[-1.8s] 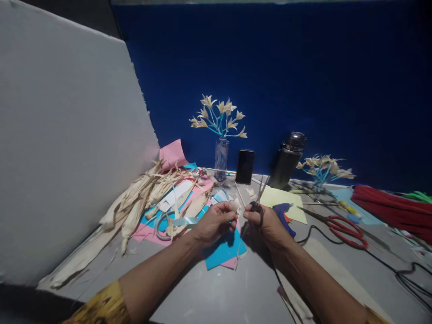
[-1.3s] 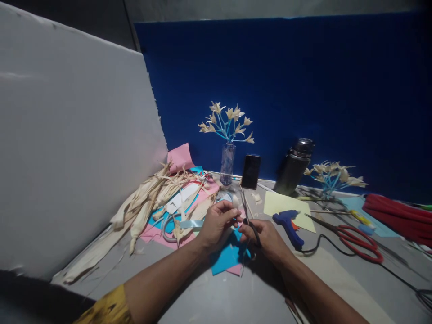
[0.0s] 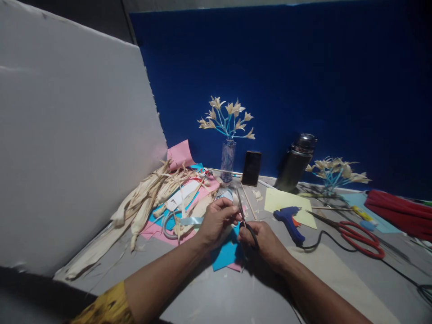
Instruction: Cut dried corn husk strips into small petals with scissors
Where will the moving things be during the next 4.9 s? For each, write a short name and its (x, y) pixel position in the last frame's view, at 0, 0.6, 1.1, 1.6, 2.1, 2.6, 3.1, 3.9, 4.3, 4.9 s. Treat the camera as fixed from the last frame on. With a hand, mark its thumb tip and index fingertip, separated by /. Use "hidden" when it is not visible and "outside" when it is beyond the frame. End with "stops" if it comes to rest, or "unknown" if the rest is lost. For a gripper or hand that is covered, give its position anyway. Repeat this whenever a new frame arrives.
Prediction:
black-handled scissors: (244, 222) (244, 223) (244, 223) (244, 223) (244, 224) (245, 223) (262, 208) (263, 207) (263, 205) (291, 191)
small corn husk petal: (237, 208) (237, 208) (237, 208) (237, 208) (235, 207) (233, 205) (244, 214) (248, 213) (244, 193) (264, 182)
left hand: (241, 209)/(233, 209) (241, 210)/(234, 209) (240, 210)/(233, 209) (240, 210)/(233, 209) (236, 210)/(231, 209) (236, 211)/(229, 209) (243, 216)/(237, 213) (250, 222)/(245, 221) (250, 201)/(240, 197) (270, 188)/(262, 184)
right hand: (237, 230)/(243, 244) (237, 232)/(246, 247) (237, 231)/(248, 246) (237, 233)/(248, 247) (238, 235)/(249, 249) (237, 235)/(250, 248) (245, 219)/(248, 218) (246, 219)/(251, 215) (249, 213)/(250, 217) (277, 191)/(277, 194)

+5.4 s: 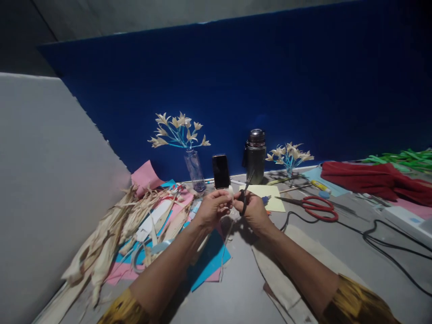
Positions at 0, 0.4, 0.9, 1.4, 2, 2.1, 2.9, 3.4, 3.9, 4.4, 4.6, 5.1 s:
black-handled scissors: (244, 193) (237, 196) (233, 199) (243, 194) (228, 205) (227, 205) (228, 205) (228, 206) (228, 206) (244, 193) stops
small corn husk petal: (231, 193) (224, 187) (225, 190) (229, 196) (221, 190) (220, 190) (219, 191) (219, 190) (218, 190) (226, 197) (226, 197) (229, 200)
left hand: (234, 197)/(229, 198) (227, 193)/(223, 194) (226, 197)/(224, 195) (230, 199)/(227, 200) (222, 192)/(219, 192) (222, 192)/(219, 192) (222, 191)/(218, 192) (221, 191)/(217, 192) (221, 191)/(217, 193) (227, 198)/(222, 197) (223, 191)/(222, 198) (232, 204)/(227, 205)
right hand: (230, 200)/(235, 198) (226, 204)/(230, 210) (224, 207)/(227, 214) (228, 205)/(233, 203) (223, 211)/(224, 225) (223, 212)/(224, 225) (220, 214)/(230, 227) (219, 215)/(230, 228) (219, 215)/(230, 228) (226, 203)/(232, 202) stops

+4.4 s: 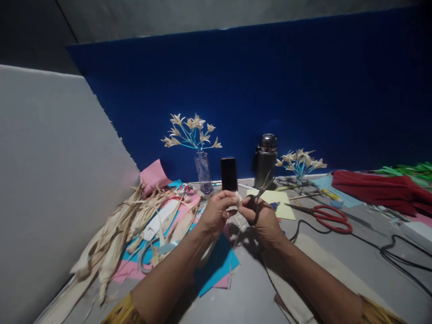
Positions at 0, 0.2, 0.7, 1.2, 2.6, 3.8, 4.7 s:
black-handled scissors: (257, 197) (257, 197) (254, 198) (265, 191) (229, 224) (235, 215) (243, 209)
small corn husk petal: (238, 200) (238, 199) (241, 203) (233, 193) hidden hidden hidden
dried corn husk strip: (208, 252) (208, 252) (208, 252) (208, 252) hidden (210, 241) (226, 233)
left hand: (240, 201)/(234, 199) (236, 193)/(234, 200) (245, 208)/(239, 208) (237, 197)/(232, 199) (228, 221)/(225, 225) (211, 254)/(204, 250) (231, 224)/(223, 230)
right hand: (239, 206)/(243, 205) (239, 208)/(244, 207) (240, 209)/(245, 206) (246, 199)/(253, 199) (238, 241)/(228, 252) (228, 224)/(237, 229) (234, 226)/(236, 217)

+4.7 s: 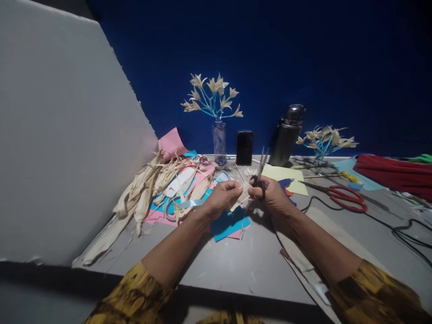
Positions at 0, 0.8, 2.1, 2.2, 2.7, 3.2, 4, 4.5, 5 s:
black-handled scissors: (259, 177) (256, 180) (272, 167) (269, 167) (280, 165) (265, 174) (266, 172) (260, 177) (269, 170)
dried corn husk strip: (242, 194) (244, 204) (249, 188) (250, 189) (247, 192) (250, 201) (248, 198) (247, 195) (245, 193)
left hand: (248, 187)/(238, 193) (256, 202)/(248, 202) (249, 196)/(241, 198) (249, 196)/(241, 198) (246, 201)/(238, 201) (249, 207)/(241, 206) (248, 205)/(239, 204) (246, 201)/(238, 202) (244, 201)/(236, 200)
right hand: (249, 190)/(251, 184) (250, 194)/(251, 187) (257, 179)/(262, 175) (258, 181)/(257, 176) (265, 181)/(265, 178) (258, 192)/(259, 189) (258, 188)/(255, 183) (252, 198)/(251, 188) (257, 189)/(257, 182)

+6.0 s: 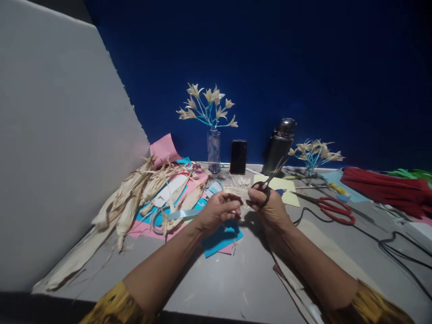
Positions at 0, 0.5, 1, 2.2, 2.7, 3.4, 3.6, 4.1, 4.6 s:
black-handled scissors: (266, 184) (252, 189) (238, 203) (237, 205) (237, 205) (240, 206) (239, 207) (250, 192) (260, 187)
dried corn husk strip: (238, 193) (231, 191) (224, 189) (223, 190) (223, 191) (222, 195) (221, 195) (231, 208) (237, 202)
left hand: (242, 202)/(240, 200) (234, 192)/(228, 198) (228, 187)/(221, 193) (226, 190)/(219, 193) (224, 190)/(217, 193) (220, 198)/(218, 196) (220, 198)/(218, 196) (226, 209)/(226, 207) (242, 206)/(238, 205)
right hand: (248, 191)/(254, 192) (239, 199)/(242, 199) (236, 208)/(236, 223) (234, 219)/(244, 231) (235, 218)/(247, 229) (242, 224)/(248, 228) (240, 223)/(249, 230) (235, 208)/(237, 201) (243, 201)/(245, 196)

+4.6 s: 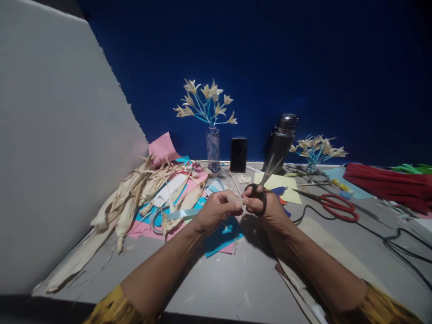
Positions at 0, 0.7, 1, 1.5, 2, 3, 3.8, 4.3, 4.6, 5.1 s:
black-handled scissors: (261, 185) (258, 187) (257, 187) (256, 187) (256, 189) (258, 186) (238, 198) (234, 204) stops
dried corn husk strip: (238, 201) (236, 202) (236, 201) (238, 201) (236, 200) (238, 200) (218, 181) stops
left hand: (242, 206)/(238, 205) (242, 210)/(242, 207) (241, 208)/(242, 205) (244, 201)/(237, 206) (239, 197)/(232, 202) (237, 193)/(229, 200) (224, 183)/(219, 189) stops
right hand: (243, 200)/(246, 194) (240, 205)/(242, 199) (244, 199)/(245, 201) (240, 204)/(243, 198) (240, 203)/(242, 200) (245, 195)/(246, 192) (235, 205)/(232, 213) (229, 213)/(229, 224) (227, 216)/(232, 227) (226, 214)/(236, 226)

